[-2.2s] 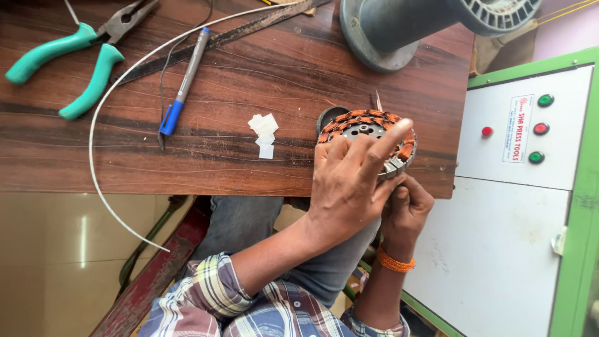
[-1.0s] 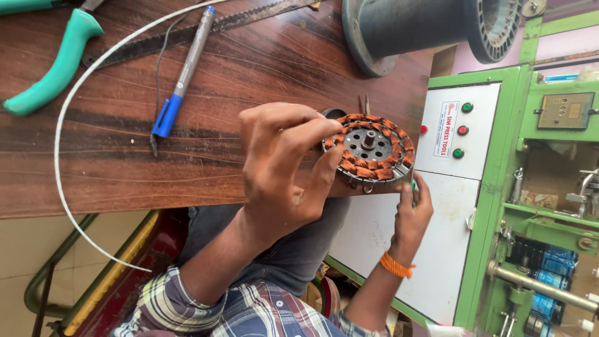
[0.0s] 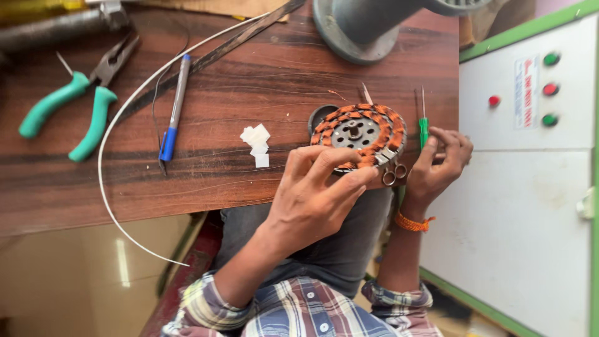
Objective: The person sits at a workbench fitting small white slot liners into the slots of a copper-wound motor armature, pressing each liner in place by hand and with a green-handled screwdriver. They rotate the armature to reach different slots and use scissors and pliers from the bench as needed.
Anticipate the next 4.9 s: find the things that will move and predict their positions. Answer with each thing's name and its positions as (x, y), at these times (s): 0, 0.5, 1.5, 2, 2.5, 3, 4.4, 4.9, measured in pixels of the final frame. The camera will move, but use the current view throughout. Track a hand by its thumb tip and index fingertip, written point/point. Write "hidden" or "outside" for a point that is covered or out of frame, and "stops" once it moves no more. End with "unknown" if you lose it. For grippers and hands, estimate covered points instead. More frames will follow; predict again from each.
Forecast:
copper-wound motor armature: (360, 137) (364, 137) (356, 136) (352, 140) (352, 140) (352, 140) (346, 137) (342, 135)
left hand: (356, 185)/(366, 166) (351, 171)/(365, 148) (368, 158)/(372, 131) (369, 170)/(369, 139) (307, 169)/(310, 165) (323, 182)/(329, 176) (350, 162)/(345, 164) (353, 155)/(347, 160)
right hand: (433, 139)/(433, 130) (421, 140)/(423, 134) (420, 143)/(419, 137) (425, 145)/(423, 139) (371, 158)/(370, 143) (350, 167)/(343, 163) (366, 185)/(368, 177) (375, 131)/(382, 126)

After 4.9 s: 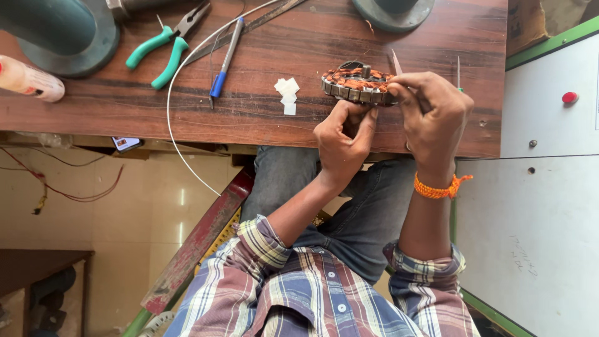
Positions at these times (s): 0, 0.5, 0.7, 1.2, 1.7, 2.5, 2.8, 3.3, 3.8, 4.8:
copper-wound motor armature: (361, 86) (364, 86) (364, 86) (373, 84) (367, 89) (375, 88) (377, 89) (372, 89) (377, 80) (374, 84)
left hand: (373, 110)/(367, 114) (379, 110)/(373, 113) (376, 109)/(371, 113) (370, 67)/(359, 20) (369, 70)/(371, 12) (370, 116)/(380, 86) (377, 109)/(380, 83) (375, 108)/(379, 83) (390, 82)/(384, 62) (366, 82)/(376, 74)
right hand: (392, 82)/(399, 78) (399, 78)/(409, 76) (396, 71)/(406, 71) (388, 53)/(394, 52) (383, 78)/(391, 86) (381, 131)/(376, 133) (402, 126)/(406, 125) (398, 74)/(405, 74) (393, 54)/(403, 56) (380, 105)/(388, 106)

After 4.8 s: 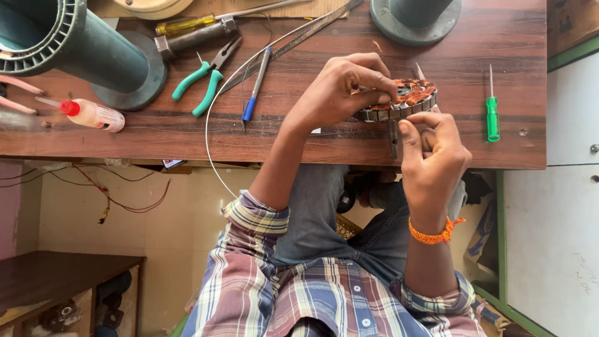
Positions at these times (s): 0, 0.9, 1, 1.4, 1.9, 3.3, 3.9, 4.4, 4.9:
left hand: (389, 99)/(398, 91) (385, 105)/(393, 91) (394, 121)/(399, 94) (398, 120)/(404, 94) (391, 118)/(392, 92) (396, 87)/(402, 81) (386, 89)/(397, 78) (398, 117)/(404, 91) (403, 119)/(401, 88)
right hand: (404, 120)/(412, 121) (395, 131)/(398, 131) (401, 134)/(400, 132) (416, 138)/(419, 135) (413, 103)/(420, 108) (406, 98)/(416, 105) (390, 132)/(387, 133) (443, 123)/(448, 123) (449, 123)/(455, 122)

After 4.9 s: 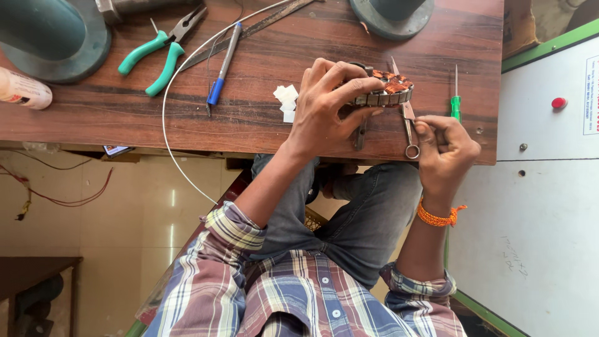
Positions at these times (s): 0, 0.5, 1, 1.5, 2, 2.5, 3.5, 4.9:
left hand: (380, 112)/(380, 80) (378, 109)/(380, 83) (385, 80)/(375, 65) (364, 81)/(372, 74) (361, 82)/(375, 74) (381, 115)/(385, 85) (377, 109)/(374, 81) (360, 85)/(368, 76)
right hand: (420, 118)/(425, 118) (413, 74)/(422, 83) (390, 50)/(397, 54) (375, 100)/(380, 107) (363, 114)/(367, 121) (394, 133)/(397, 132) (392, 57)/(396, 60) (357, 114)/(363, 122)

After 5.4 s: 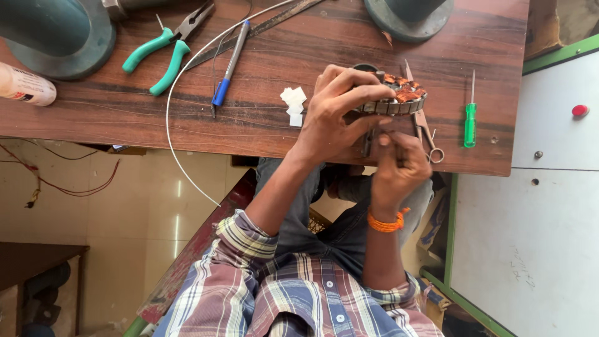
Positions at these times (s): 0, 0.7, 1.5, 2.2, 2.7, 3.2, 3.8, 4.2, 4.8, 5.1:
left hand: (388, 119)/(390, 90) (386, 118)/(389, 91) (399, 81)/(396, 68) (379, 92)/(388, 78) (399, 120)/(395, 84) (389, 115)/(395, 88) (386, 115)/(393, 87) (400, 95)/(387, 71) (374, 92)/(380, 82) (367, 95)/(378, 81)
right hand: (385, 135)/(387, 137) (424, 94)/(431, 93) (404, 64)/(413, 68) (375, 120)/(383, 127) (397, 132)/(401, 139) (426, 111)/(432, 114) (408, 72)/(411, 72) (401, 61)/(408, 62) (379, 112)/(388, 114) (366, 120)/(373, 124)

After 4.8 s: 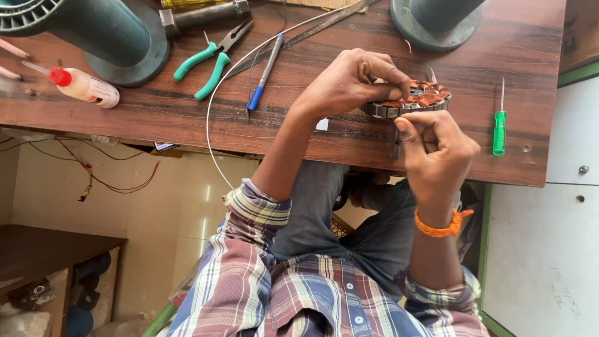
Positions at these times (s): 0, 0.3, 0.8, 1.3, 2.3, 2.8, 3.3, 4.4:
left hand: (398, 99)/(405, 89) (391, 102)/(403, 88) (396, 103)/(404, 87) (415, 125)/(429, 92) (425, 110)/(407, 93) (412, 91)/(417, 81) (394, 96)/(405, 85) (409, 121)/(410, 100)
right hand: (403, 118)/(412, 120) (390, 126)/(397, 129) (400, 134)/(402, 139) (438, 133)/(441, 132) (430, 72)/(442, 80) (423, 85)/(439, 96) (394, 127)/(398, 132) (463, 131)/(468, 133)

